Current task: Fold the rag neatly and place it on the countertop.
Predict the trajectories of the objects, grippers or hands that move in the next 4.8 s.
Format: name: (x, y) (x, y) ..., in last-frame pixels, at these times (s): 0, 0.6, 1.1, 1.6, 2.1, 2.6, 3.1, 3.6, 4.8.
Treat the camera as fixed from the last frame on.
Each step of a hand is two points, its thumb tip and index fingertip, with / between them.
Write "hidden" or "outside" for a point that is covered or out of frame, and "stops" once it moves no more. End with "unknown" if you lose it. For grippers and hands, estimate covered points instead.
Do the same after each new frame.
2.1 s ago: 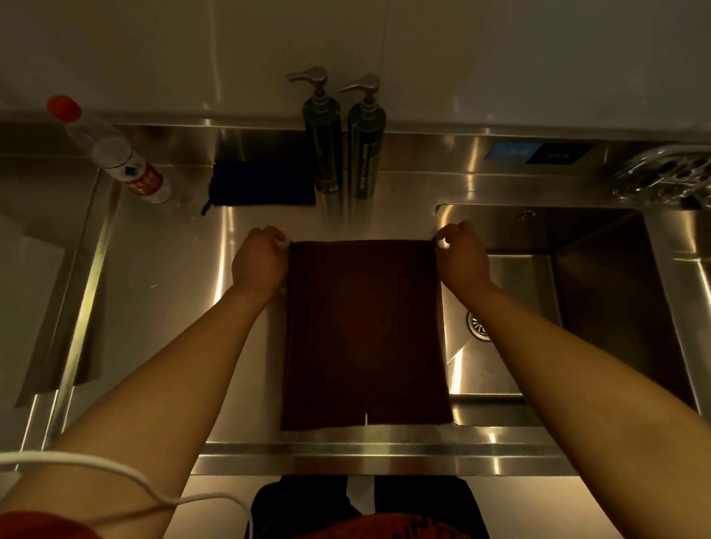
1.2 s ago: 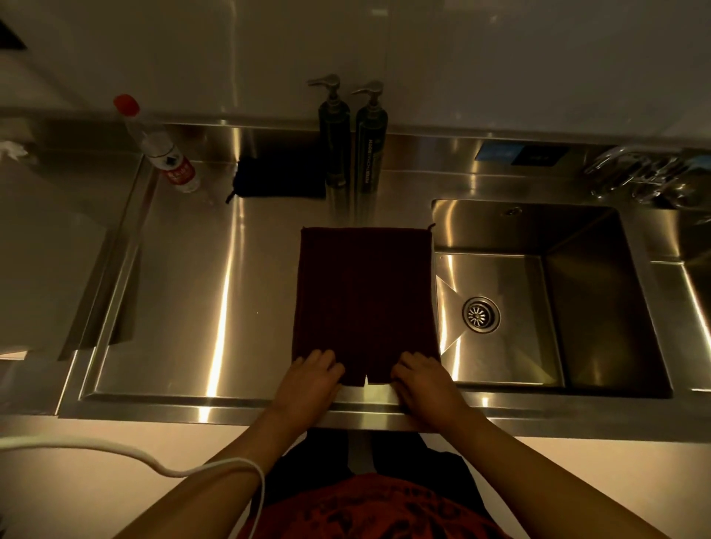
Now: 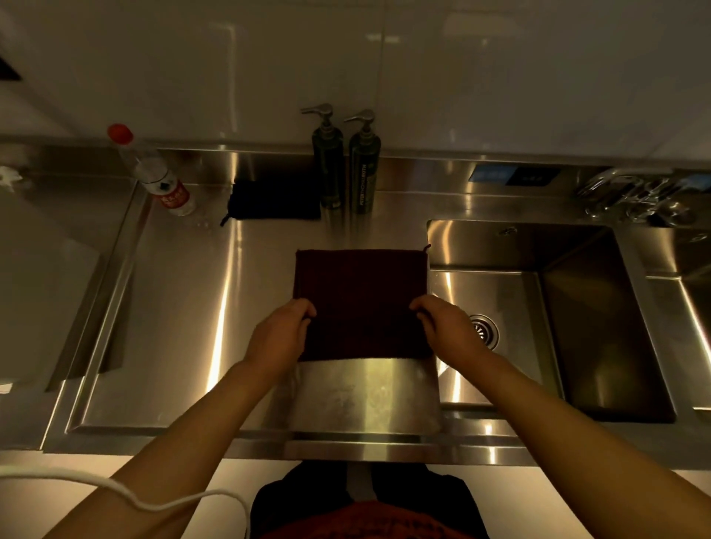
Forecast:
dark maroon rag: (363, 308) (361, 285) (361, 284) (357, 283) (355, 286) (358, 318) (341, 347) (342, 347) (342, 326)
left hand: (306, 322)/(313, 315) (306, 257)/(313, 255) (298, 260)/(308, 255) (401, 327)/(403, 308) (401, 327)/(409, 312) (360, 396)/(368, 385) (295, 427)/(308, 414) (322, 439)/(325, 421) (306, 345)/(310, 334)
right hand: (423, 316)/(413, 308) (420, 253)/(410, 251) (420, 253)/(417, 243) (415, 264)/(412, 250) (421, 267)/(421, 262) (417, 355)/(425, 352) (362, 405)/(375, 402) (381, 431)/(372, 414) (383, 336)/(376, 326)

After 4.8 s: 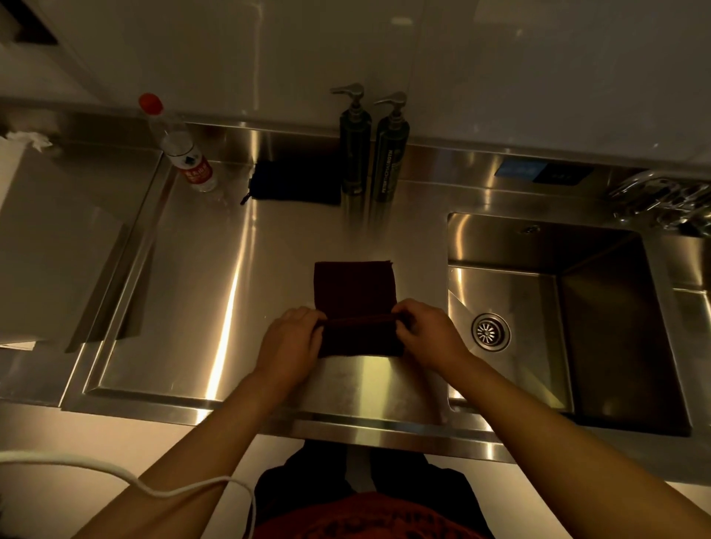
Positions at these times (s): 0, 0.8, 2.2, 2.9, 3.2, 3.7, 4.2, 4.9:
dark maroon rag: (357, 311) (356, 293) (285, 200) (269, 172) (269, 172) (273, 178) stops
left hand: (319, 328)/(324, 317) (333, 276)/(331, 258) (259, 185)/(263, 183) (243, 161)/(255, 149) (249, 179)/(260, 170) (308, 156)/(310, 141) (359, 136)/(344, 102) (365, 144)/(358, 119)
right hand: (397, 325)/(391, 314) (378, 277)/(378, 256) (322, 196)/(322, 187) (302, 158)/(317, 150) (303, 173)/(310, 164) (361, 184)/(356, 185) (422, 147)/(420, 139) (388, 150)/(398, 121)

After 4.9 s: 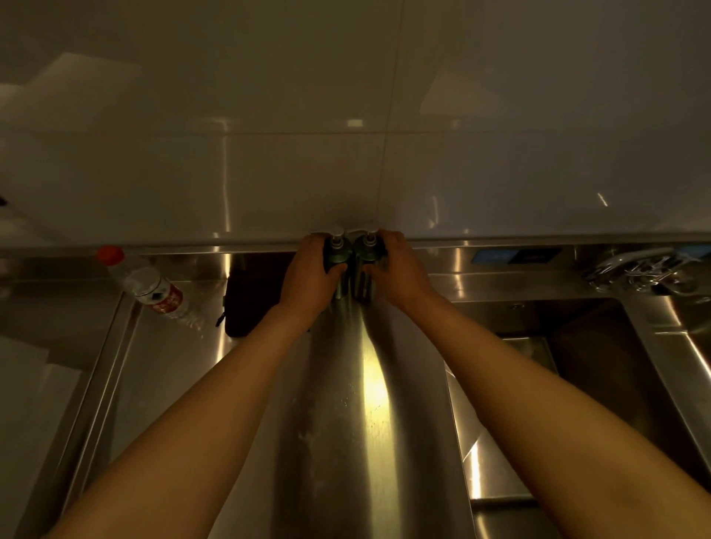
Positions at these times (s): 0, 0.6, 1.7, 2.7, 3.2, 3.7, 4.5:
dark green pump bottle: (338, 266) (303, 295) (155, 320) (168, 297) (169, 297) (176, 296) (179, 290)
dark green pump bottle: (368, 266) (350, 292) (196, 279) (190, 253) (190, 252) (192, 249) (186, 248)
left hand: (342, 264)/(331, 240) (307, 286)/(291, 253) (149, 313)/(127, 287) (160, 297)/(144, 272) (158, 298)/(145, 272) (167, 299)/(152, 272) (169, 292)/(155, 262)
right hand: (367, 267)/(372, 237) (337, 292)/(350, 259) (172, 284)/(180, 246) (169, 261)/(174, 235) (187, 264)/(175, 233) (180, 263)/(179, 235) (189, 251)/(181, 245)

